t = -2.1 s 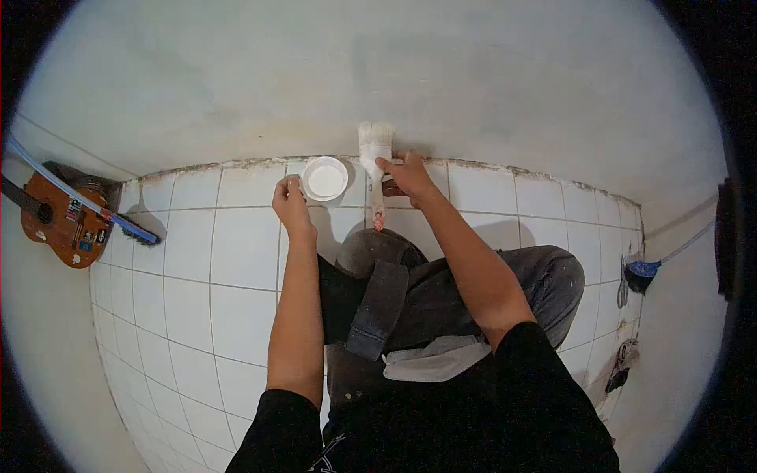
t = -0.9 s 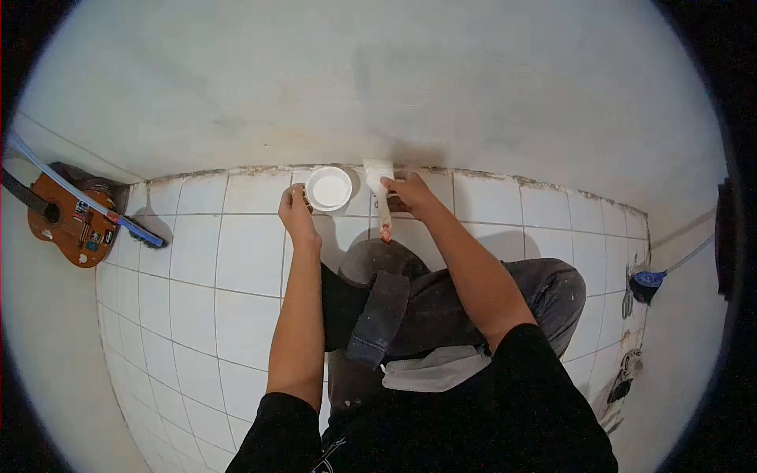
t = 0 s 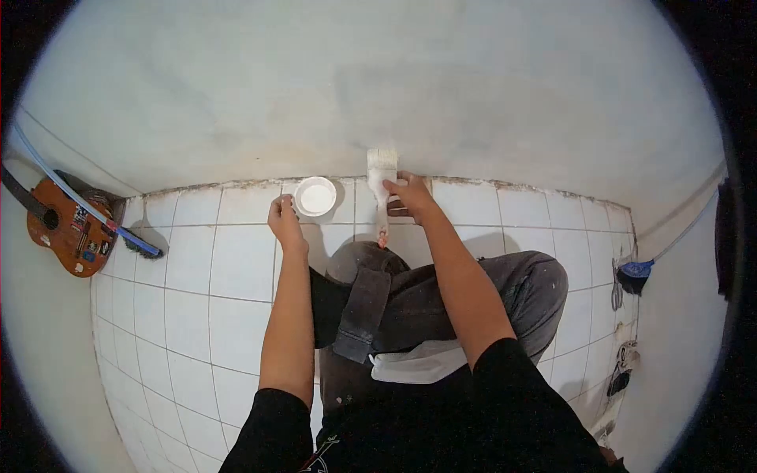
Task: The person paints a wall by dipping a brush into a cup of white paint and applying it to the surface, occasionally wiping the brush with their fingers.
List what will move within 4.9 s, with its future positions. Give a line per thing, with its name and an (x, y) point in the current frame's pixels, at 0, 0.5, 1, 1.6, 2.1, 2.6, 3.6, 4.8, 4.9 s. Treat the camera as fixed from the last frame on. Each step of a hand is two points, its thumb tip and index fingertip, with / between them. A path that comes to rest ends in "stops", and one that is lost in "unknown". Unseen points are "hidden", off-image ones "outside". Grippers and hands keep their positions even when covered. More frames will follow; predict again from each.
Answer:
white paintbrush with orange-tipped handle: (382, 184) (380, 190) (384, 188) (391, 176) (389, 188) (397, 187) (400, 188) (370, 163) (371, 163)
right hand: (383, 184)/(392, 179) (383, 183)/(390, 183) (383, 176)/(390, 180) (392, 171)/(398, 169) (392, 178)/(404, 179) (399, 172)/(405, 178) (399, 180)/(408, 184) (369, 172)/(373, 148) (364, 167)/(371, 143)

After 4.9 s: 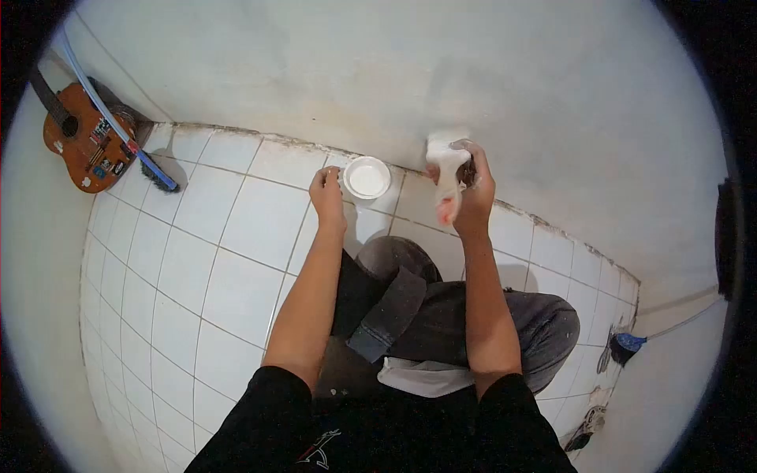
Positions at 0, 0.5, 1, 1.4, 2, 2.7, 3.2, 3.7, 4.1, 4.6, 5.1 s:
white paintbrush with orange-tipped handle: (447, 166) (424, 134) (378, 152) (373, 153) (374, 153) (382, 151) (426, 158) (504, 202) (506, 227) (467, 197) (464, 203)
right hand: (439, 167)/(453, 146) (418, 140)/(426, 125) (371, 160)/(381, 150) (368, 163)/(378, 153) (367, 166)/(378, 152) (375, 161)/(385, 153) (433, 152)/(431, 153) (517, 222)/(517, 188) (513, 235)/(516, 219) (476, 189)/(465, 189) (472, 198)/(475, 194)

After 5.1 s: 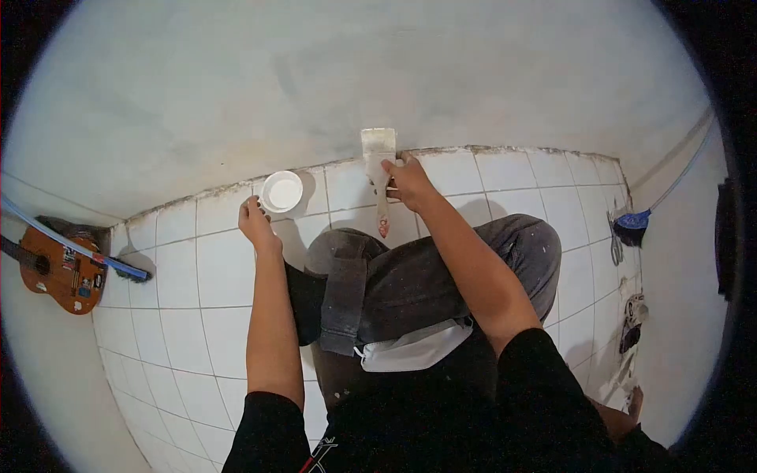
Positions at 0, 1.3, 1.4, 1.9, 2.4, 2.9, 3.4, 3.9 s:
white paintbrush with orange-tipped handle: (380, 169) (385, 159) (385, 159) (383, 171) (378, 165) (381, 173) (390, 186) (382, 176)
right hand: (384, 161)/(389, 156) (389, 149)/(391, 149) (387, 150)/(389, 153) (384, 161)/(396, 159) (382, 156)/(389, 149) (385, 163)/(391, 165) (389, 168)/(394, 173) (382, 159)/(381, 168)

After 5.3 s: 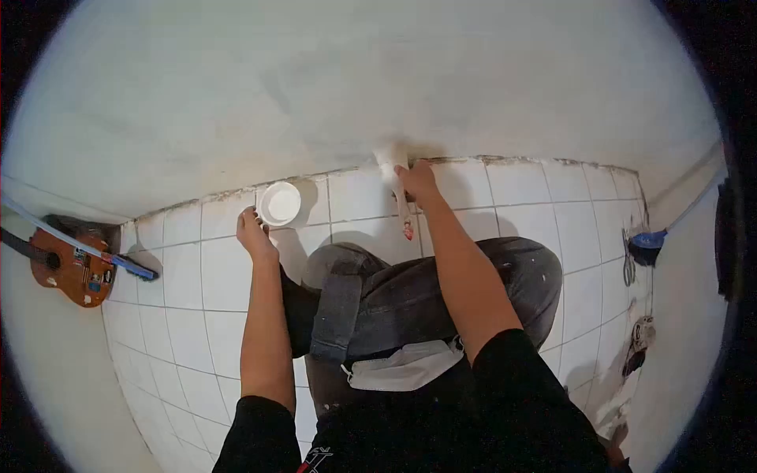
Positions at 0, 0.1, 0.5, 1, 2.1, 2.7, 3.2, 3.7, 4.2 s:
white paintbrush with orange-tipped handle: (395, 180) (395, 182) (402, 174) (367, 165) (280, 181) (266, 190) (270, 197) (291, 175) (428, 147)
right hand: (395, 167)/(406, 172) (395, 172)/(404, 173) (399, 157)/(403, 153) (368, 166)/(369, 151) (292, 192)/(269, 167) (283, 188)/(268, 175) (283, 189)/(273, 180) (299, 195)/(293, 156) (434, 175)/(428, 137)

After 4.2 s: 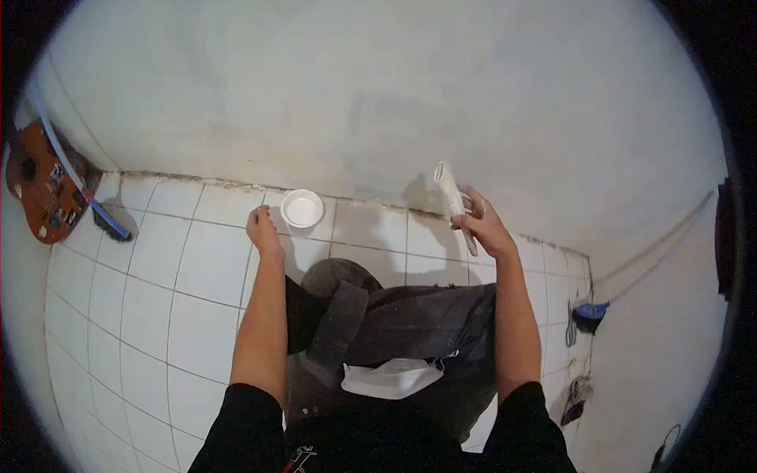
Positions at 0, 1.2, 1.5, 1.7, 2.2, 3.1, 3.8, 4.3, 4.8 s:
white paintbrush with orange-tipped handle: (453, 199) (439, 211) (433, 213) (430, 214) (441, 210) (432, 218) (435, 212) (443, 213) (432, 212)
left hand: (263, 205)/(268, 206) (272, 204)/(274, 205) stops
right hand: (455, 219)/(452, 191) (423, 217)/(446, 218) (419, 217)/(440, 220) (417, 221)/(433, 221) (426, 215)/(450, 217) (420, 226)/(430, 227) (422, 213)/(442, 215) (428, 220)/(448, 222) (420, 217)/(439, 219)

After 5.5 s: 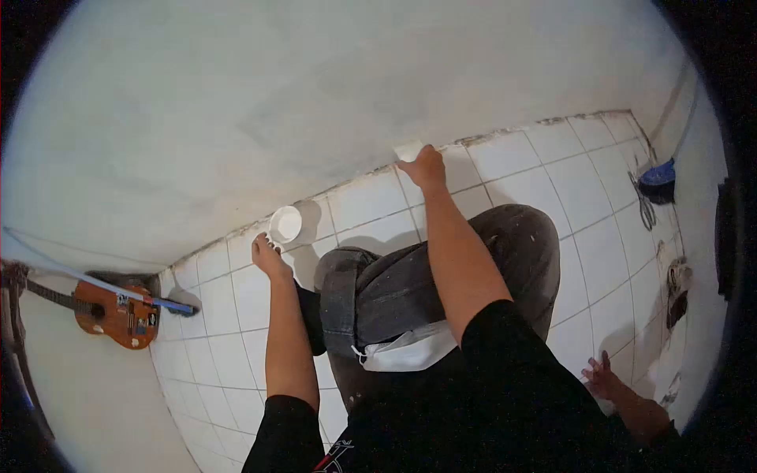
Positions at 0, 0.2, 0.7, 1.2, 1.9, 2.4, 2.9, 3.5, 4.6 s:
white paintbrush with orange-tipped handle: (410, 153) (380, 179) (276, 188) (276, 212) (273, 217) (282, 197) (449, 171) (439, 142) (446, 147)
right hand: (398, 165)/(422, 153) (379, 198)/(395, 173) (287, 193)/(259, 182) (276, 200)/(273, 202) (270, 208)/(272, 207) (294, 214)/(277, 184) (442, 189)/(455, 167) (424, 158)/(450, 145) (426, 171)/(442, 164)

